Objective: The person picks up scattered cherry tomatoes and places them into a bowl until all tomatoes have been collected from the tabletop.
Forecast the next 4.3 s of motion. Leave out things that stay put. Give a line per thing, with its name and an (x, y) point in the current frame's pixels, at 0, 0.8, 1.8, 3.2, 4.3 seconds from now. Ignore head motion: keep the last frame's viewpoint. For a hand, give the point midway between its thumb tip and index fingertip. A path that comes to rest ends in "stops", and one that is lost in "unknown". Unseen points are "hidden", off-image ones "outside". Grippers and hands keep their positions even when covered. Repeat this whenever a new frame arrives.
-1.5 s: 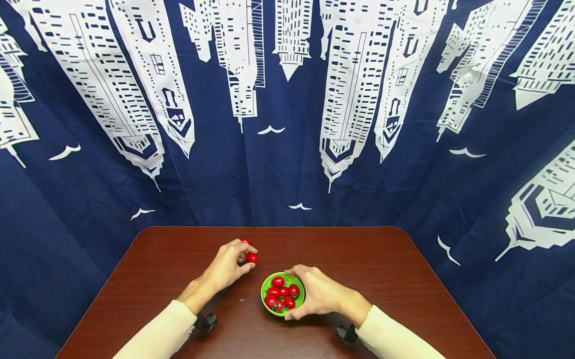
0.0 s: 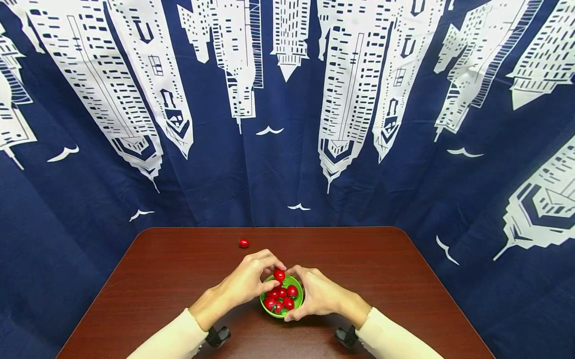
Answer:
left hand: (287, 276) (292, 278) (274, 265) (255, 242) (252, 246)

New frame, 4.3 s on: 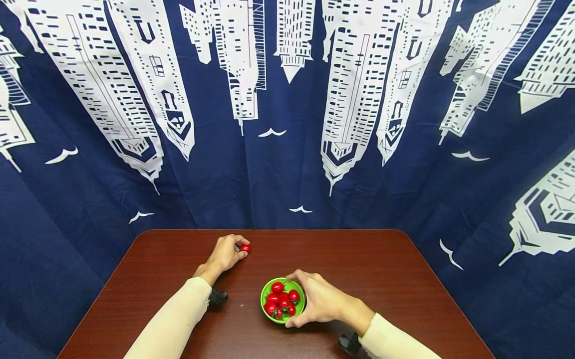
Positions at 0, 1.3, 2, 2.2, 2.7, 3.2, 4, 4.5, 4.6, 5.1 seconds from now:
red cherry tomato: (245, 247) (248, 251) (254, 258) (258, 261) (264, 267) (272, 273) (285, 279) (286, 289) stops
left hand: (254, 249) (256, 252) (263, 259) (266, 262) (272, 268) (281, 274) (294, 280) (295, 276) stops

